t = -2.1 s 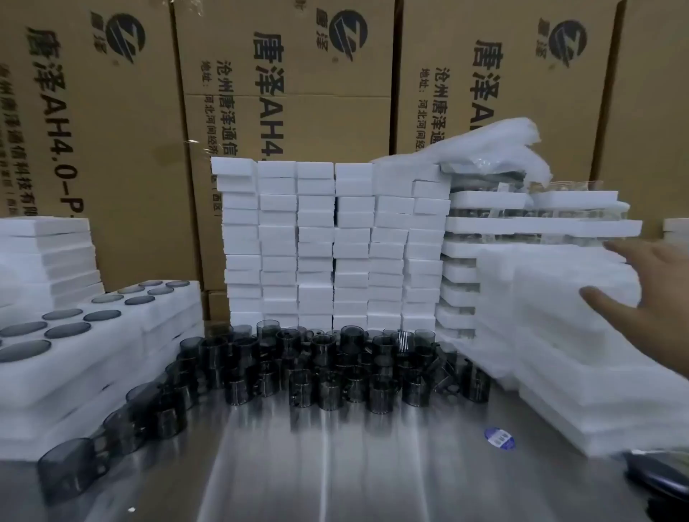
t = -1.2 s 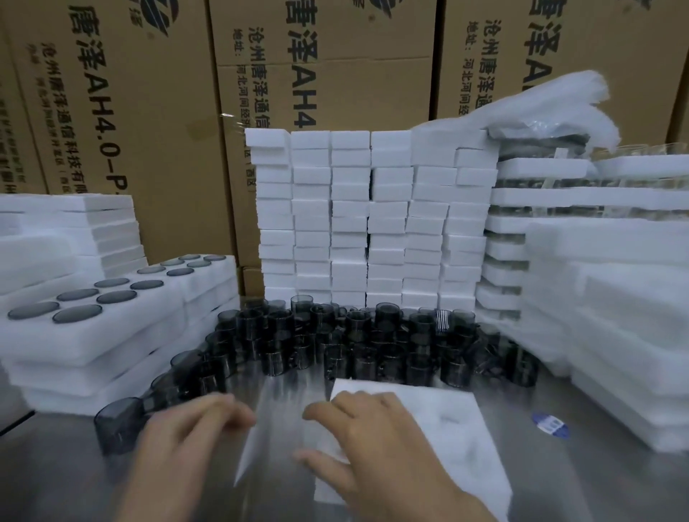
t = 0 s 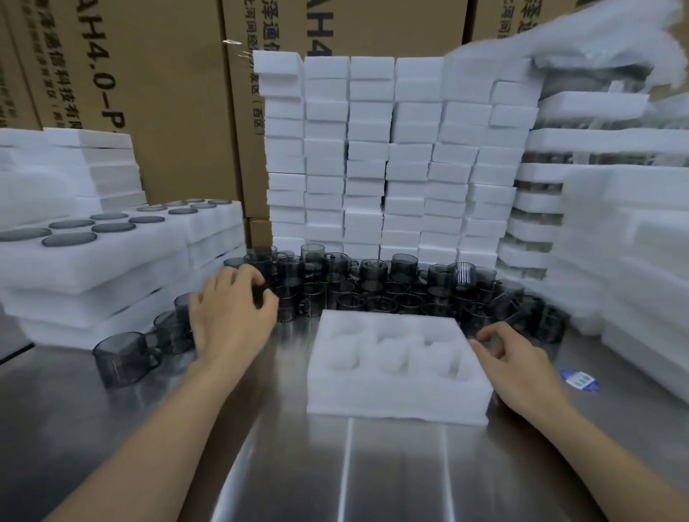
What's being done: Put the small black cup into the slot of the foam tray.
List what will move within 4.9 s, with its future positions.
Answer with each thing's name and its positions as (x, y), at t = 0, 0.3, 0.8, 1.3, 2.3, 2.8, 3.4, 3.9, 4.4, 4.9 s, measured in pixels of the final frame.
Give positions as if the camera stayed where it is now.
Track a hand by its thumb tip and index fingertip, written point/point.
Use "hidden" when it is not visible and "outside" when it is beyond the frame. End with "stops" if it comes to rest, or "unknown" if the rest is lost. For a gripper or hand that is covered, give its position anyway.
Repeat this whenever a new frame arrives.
white foam tray with six slots: (396, 362) (398, 364) (397, 364) (396, 362) (387, 372) (387, 372) (387, 372) (387, 372) (387, 372) (395, 364)
small black glass cup: (230, 317) (239, 313) (255, 307) (267, 315) (393, 290) (385, 281) (379, 288) (378, 287) (410, 316) (465, 311)
left hand: (269, 286)/(265, 288) (251, 318)/(233, 296) (269, 303)/(267, 289) (295, 329)/(259, 297) (399, 314)/(373, 260) (369, 259)/(391, 289) (359, 256)/(384, 315) (360, 261)/(389, 314) (413, 339)/(399, 310) (342, 329)/(344, 314)
right hand: (470, 336)/(475, 340) (466, 340)/(471, 343) (465, 347)/(469, 347) (471, 341)/(469, 342) (412, 326)/(424, 263) (406, 346)/(416, 277) (402, 354)/(415, 274) (401, 351)/(412, 273) (409, 332)/(415, 281) (463, 299)/(464, 287)

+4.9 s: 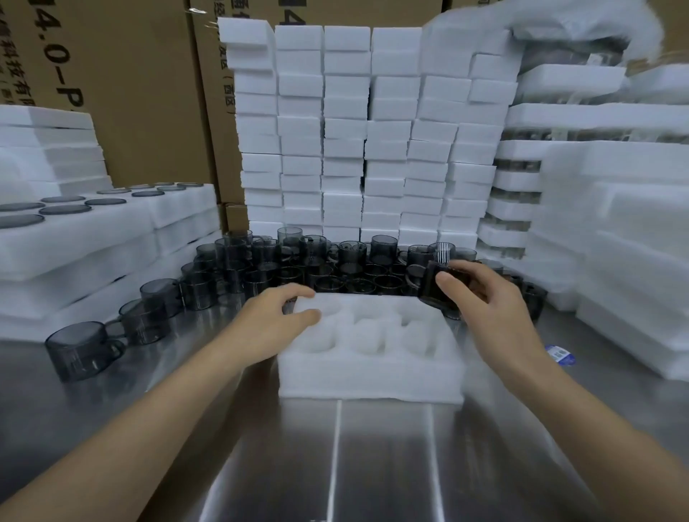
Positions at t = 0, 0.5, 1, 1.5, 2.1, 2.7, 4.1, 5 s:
white foam tray with six slots: (371, 344) (377, 365) (378, 366) (378, 367) (378, 366) (377, 367) (405, 366) (396, 374)
small black glass cup: (442, 287) (433, 308) (443, 321) (440, 324) (438, 327) (433, 332) (445, 330) (445, 330)
small black glass cup: (265, 251) (265, 251) (265, 251) (265, 251) (265, 251) (265, 251) (258, 249) (397, 215)
left hand: (318, 311)/(320, 297) (329, 314)/(337, 320) (328, 315)/(337, 322) (327, 316)/(337, 322) (329, 316)/(335, 321) (329, 314)/(334, 323) (267, 251)/(265, 237) (387, 243)/(364, 181)
right hand: (440, 275)/(442, 264) (445, 307)/(422, 283) (436, 326)/(416, 292) (421, 337)/(404, 296) (419, 324)/(404, 274) (398, 337)/(400, 283) (468, 302)/(459, 338) (420, 279)/(449, 203)

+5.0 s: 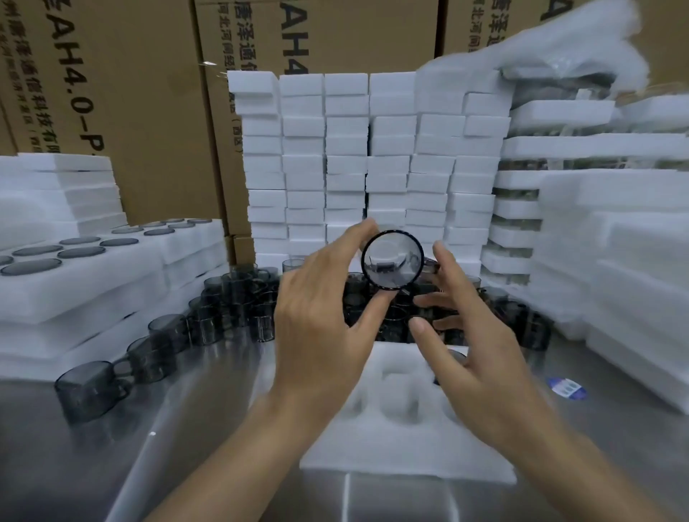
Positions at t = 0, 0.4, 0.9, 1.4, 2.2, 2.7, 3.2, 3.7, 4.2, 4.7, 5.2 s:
white foam tray with six slots: (401, 409) (401, 409) (401, 409) (401, 409) (401, 409) (401, 409) (401, 409) (405, 405) (422, 428) stops
small black glass cup: (392, 259) (389, 236) (381, 258) (384, 264) (422, 269) (410, 280) (427, 296) (442, 324) (432, 347) (419, 352) (417, 354)
left hand: (384, 284)/(359, 227) (383, 277)/(353, 216) (358, 246)/(407, 283) (362, 256)/(412, 296) (402, 311)/(395, 253) (400, 320)/(388, 253) (410, 334)/(401, 270) (368, 353)/(363, 337) (389, 352)/(393, 353) (412, 353)/(404, 378) (410, 361)/(401, 385)
right hand: (417, 319)/(442, 245) (413, 327)/(460, 232) (405, 354)/(426, 252) (406, 355)/(425, 262) (441, 296)/(438, 265) (432, 307)/(400, 300) (424, 300)/(413, 295) (448, 339)/(435, 308) (440, 372)/(416, 334) (437, 372)/(397, 327) (428, 371)/(399, 335)

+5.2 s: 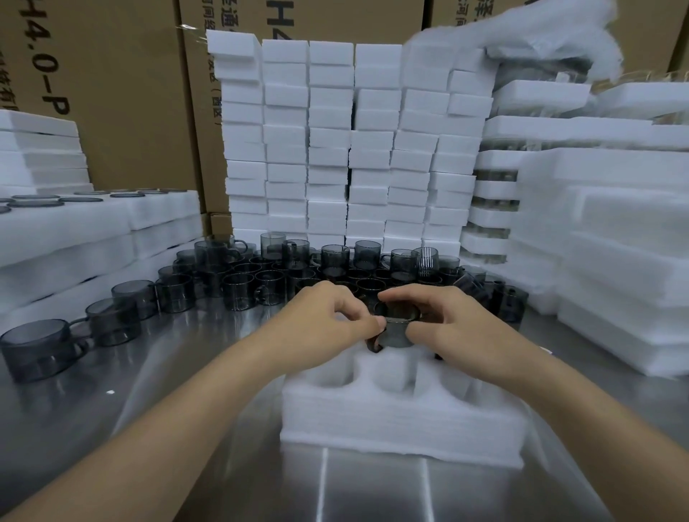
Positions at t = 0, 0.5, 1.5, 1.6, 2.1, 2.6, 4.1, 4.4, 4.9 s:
small black glass cup: (367, 255) (367, 255) (367, 255) (367, 255) (367, 255) hidden hidden (387, 284) (357, 259)
left hand: (387, 317)/(378, 341) (376, 322)/(382, 310) (383, 326)/(380, 322) (384, 325)/(379, 323) (455, 369)/(459, 305) unknown
right hand: (405, 327)/(378, 293) (393, 314)/(382, 303) (382, 335)/(385, 315) (382, 337)/(382, 315) (389, 335)/(384, 314) unknown

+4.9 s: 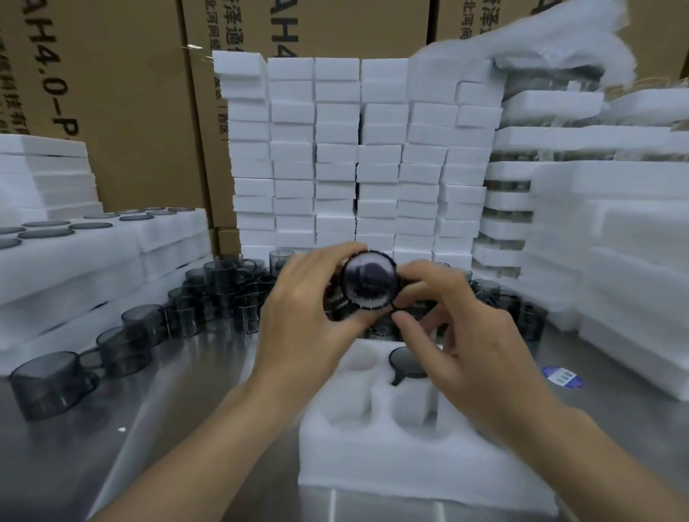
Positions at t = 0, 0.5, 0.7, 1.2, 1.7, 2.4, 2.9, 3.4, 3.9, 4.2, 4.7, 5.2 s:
small black glass cup: (369, 280) (351, 240) (352, 238) (354, 230) (359, 242) (386, 257) (409, 262) (399, 259) (393, 256) (399, 257) (396, 266) (372, 286)
left hand: (389, 301)/(360, 248) (375, 269)/(335, 211) (372, 266)/(332, 206) (385, 274)/(335, 220) (341, 237)/(397, 272) (397, 269)/(401, 276) (408, 310)/(385, 249) (395, 300)/(372, 233) (386, 295)/(368, 242) (387, 297)/(372, 245) (390, 305)/(377, 249) (382, 282)/(373, 255)
right hand: (401, 319)/(399, 270) (398, 333)/(392, 248) (402, 334)/(392, 249) (401, 337)/(393, 250) (403, 340)/(408, 241) (386, 314)/(423, 237) (439, 284)/(389, 283) (426, 275)/(383, 282) (425, 271)/(378, 284) (429, 270)/(376, 297) (429, 265)/(386, 285) (408, 285)/(385, 286)

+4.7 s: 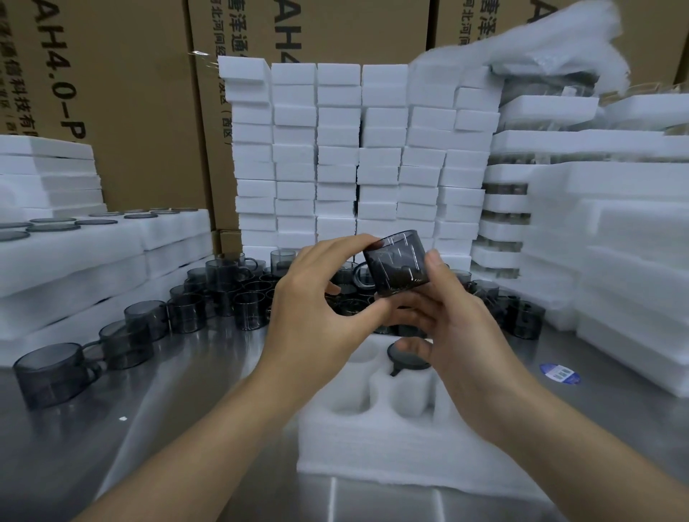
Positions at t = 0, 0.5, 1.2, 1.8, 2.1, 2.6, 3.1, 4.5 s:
small black glass cup: (395, 263) (371, 283) (351, 334) (359, 337) (361, 345) (367, 355) (370, 355) (360, 351)
small black glass cup: hidden hidden (452, 320) (452, 320) (452, 320) (452, 320) (459, 323) (345, 226)
left hand: (388, 295)/(375, 239) (381, 271)/(372, 247) (383, 340)/(358, 316) (387, 348)/(372, 328) (379, 338)/(376, 305) (417, 382)/(389, 320) (418, 383)/(388, 317) (325, 216)/(384, 250)
right hand: (427, 254)/(384, 275) (406, 272)/(384, 275) (450, 286)/(446, 295) (510, 332)/(507, 318) (504, 344)/(518, 314) (489, 348)/(477, 294) (465, 335)/(472, 328) (375, 316)/(393, 227)

